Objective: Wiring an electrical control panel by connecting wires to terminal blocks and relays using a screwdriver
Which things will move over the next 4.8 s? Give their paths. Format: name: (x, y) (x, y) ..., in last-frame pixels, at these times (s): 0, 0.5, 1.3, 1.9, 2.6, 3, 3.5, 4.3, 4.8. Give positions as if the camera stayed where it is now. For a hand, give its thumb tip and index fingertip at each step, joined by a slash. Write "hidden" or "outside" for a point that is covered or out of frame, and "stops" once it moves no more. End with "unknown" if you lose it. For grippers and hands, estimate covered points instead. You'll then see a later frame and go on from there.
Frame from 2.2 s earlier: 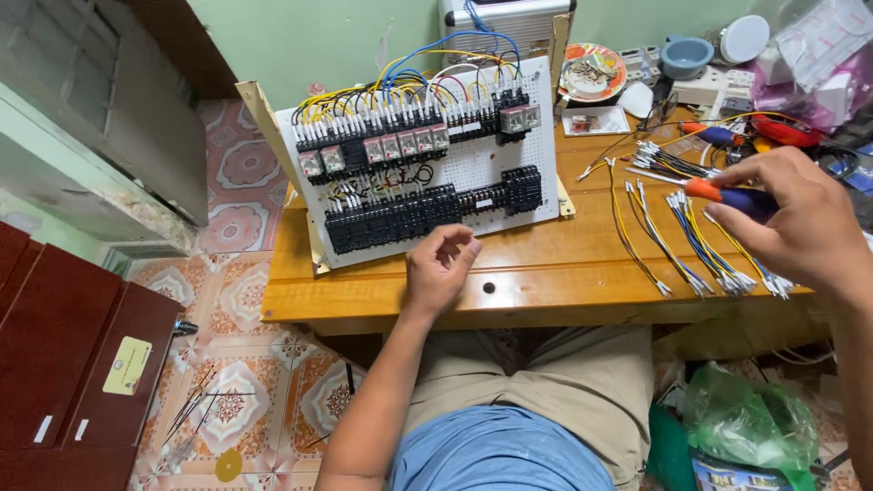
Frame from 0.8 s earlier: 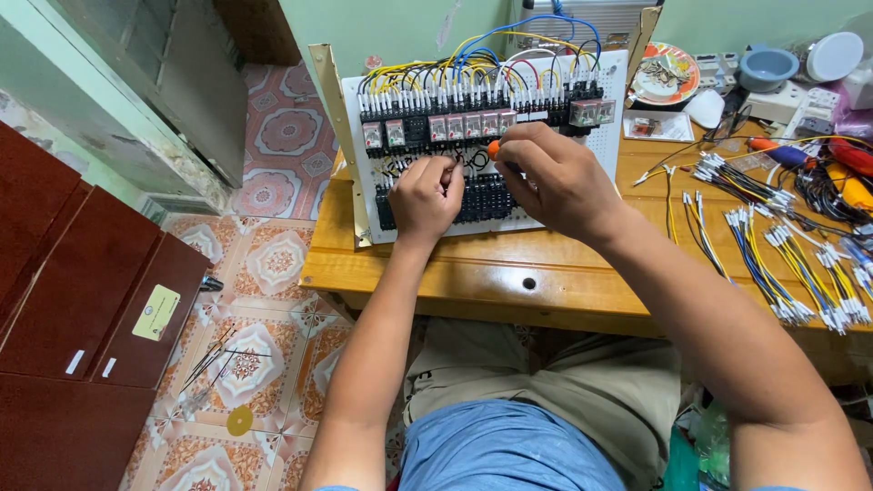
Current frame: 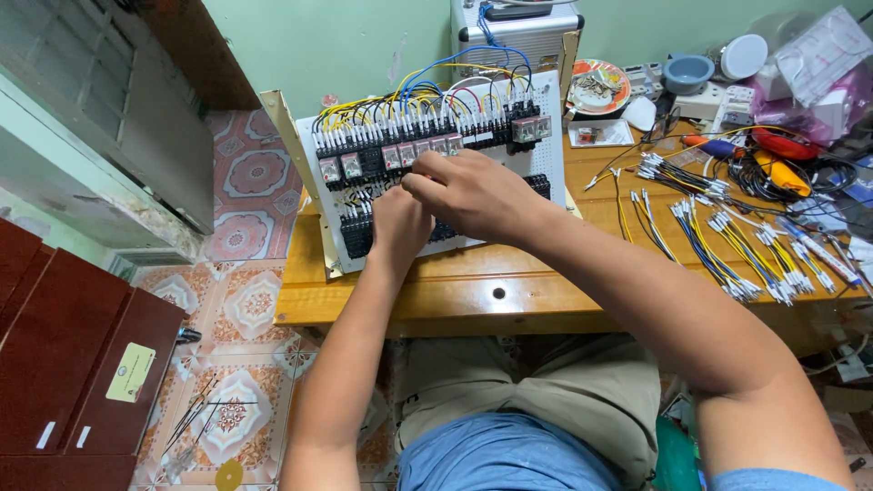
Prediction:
orange and blue screwdriver: (431, 178) (425, 181) (434, 169) hidden hidden hidden hidden (462, 190) (454, 199)
left hand: (419, 210)/(421, 203) (420, 201)/(421, 200) (430, 194)/(425, 196) (428, 190)/(425, 206) (434, 194)/(428, 204) (434, 194)/(428, 201) (436, 197)/(432, 198) (428, 188)/(425, 189) (437, 189)/(432, 191)
right hand: (422, 192)/(421, 189) (435, 203)/(414, 194) (425, 187)/(422, 171) (424, 185)/(425, 163) (426, 182)/(431, 164) (429, 182)/(435, 166) (433, 185)/(427, 166) (460, 185)/(470, 180) (456, 197)/(462, 191)

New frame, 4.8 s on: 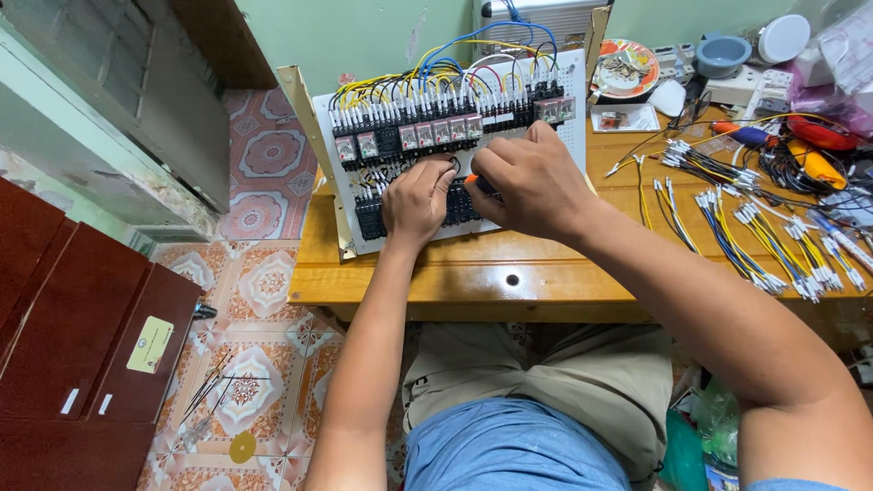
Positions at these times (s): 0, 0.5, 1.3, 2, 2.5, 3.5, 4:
orange and blue screwdriver: (473, 180) (459, 200) hidden hidden hidden (451, 216) hidden
right hand: (476, 178)/(482, 171) (465, 218)/(453, 198) (457, 213)/(444, 199) (456, 218)/(452, 219) (457, 215)/(450, 219) (459, 224)/(453, 226) (454, 214)/(455, 205)

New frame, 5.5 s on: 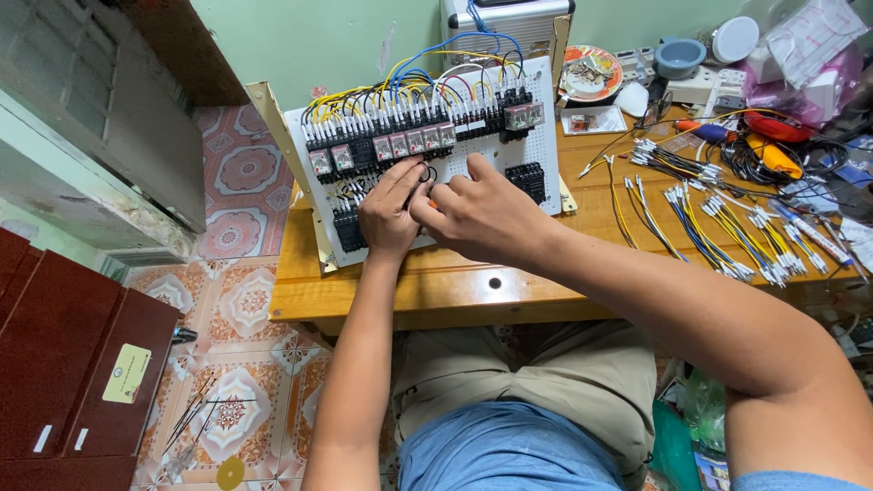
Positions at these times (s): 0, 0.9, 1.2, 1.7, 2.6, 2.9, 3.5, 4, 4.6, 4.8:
orange and blue screwdriver: (431, 203) hidden hidden (432, 200) (558, 220) (554, 229) (554, 239) (559, 239) (544, 245) (543, 251)
short yellow wire with white ends: hidden hidden hidden hidden (504, 218) (512, 233) stops
left hand: (430, 180)/(427, 166) (429, 181)/(427, 168) (431, 180)/(427, 168) (436, 180)/(428, 167) (486, 218)/(485, 212) (514, 239)/(512, 233) (504, 234)/(502, 237) (510, 241)/(503, 241) (507, 246)/(497, 245) (506, 241)/(492, 246)
right hand: (430, 220)/(426, 200) (436, 220)/(422, 200) (435, 219)/(426, 202) (434, 229)/(442, 220) (533, 235)/(526, 217) (526, 233)/(517, 227) (525, 245)/(527, 252) (533, 254)/(538, 251) (536, 241)/(538, 240) (530, 241)/(536, 243)

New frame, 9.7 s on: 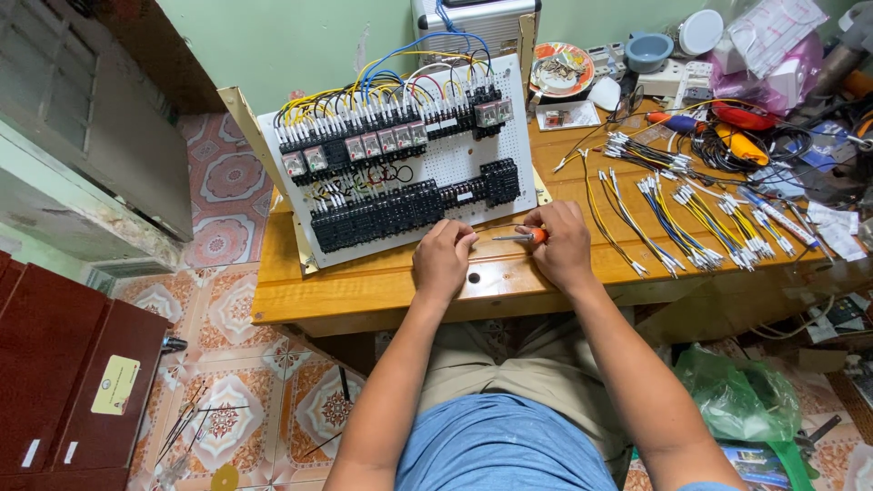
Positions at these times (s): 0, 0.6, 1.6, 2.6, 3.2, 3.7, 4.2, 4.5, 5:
orange and blue screwdriver: (537, 235) (526, 244) (525, 249) (687, 178) (771, 196) (792, 205) (748, 162) (679, 131) (669, 134)
short yellow wire with white ends: (501, 226) (497, 235) (499, 240) (660, 174) (744, 218) (763, 235) hidden hidden hidden
left hand: (477, 235)/(469, 237) (484, 240)/(481, 238) (489, 245)/(486, 241) stops
right hand: (518, 226)/(529, 225) (515, 237)/(509, 231) (509, 244)/(507, 237) (647, 187)/(657, 184) (732, 211)/(756, 220) (752, 224)/(775, 225) (720, 173)/(733, 179) (665, 150)/(684, 143) (664, 150)/(672, 150)

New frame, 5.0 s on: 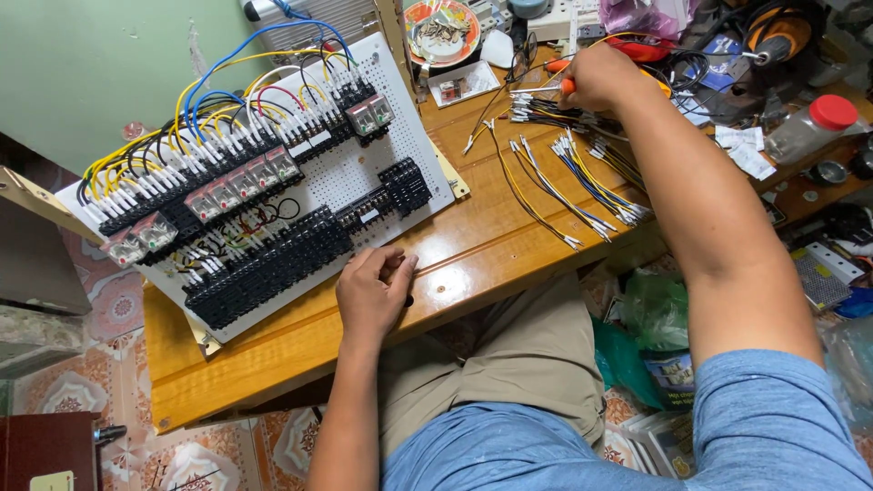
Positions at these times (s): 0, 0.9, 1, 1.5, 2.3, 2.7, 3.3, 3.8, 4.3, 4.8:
orange and blue screwdriver: (567, 86) (473, 169) (418, 189) (255, 226) hidden hidden hidden hidden (225, 228) (229, 226)
left hand: (413, 260)/(403, 254) (268, 238)/(264, 229) (265, 231)/(263, 225) (265, 231)/(272, 224) (261, 237)/(267, 229) (259, 233)/(258, 235) (255, 233)/(251, 229) (262, 234)/(262, 248) (248, 240)/(254, 256) (247, 238)/(253, 258)
right hand: (566, 104)/(574, 102) (480, 174)/(482, 157) (430, 200)/(430, 189) (273, 231)/(265, 232) (236, 252)/(227, 251) (237, 262)/(209, 267) (221, 271)/(218, 262) (237, 252)/(236, 232) (242, 253)/(211, 230) (245, 251)/(213, 231)

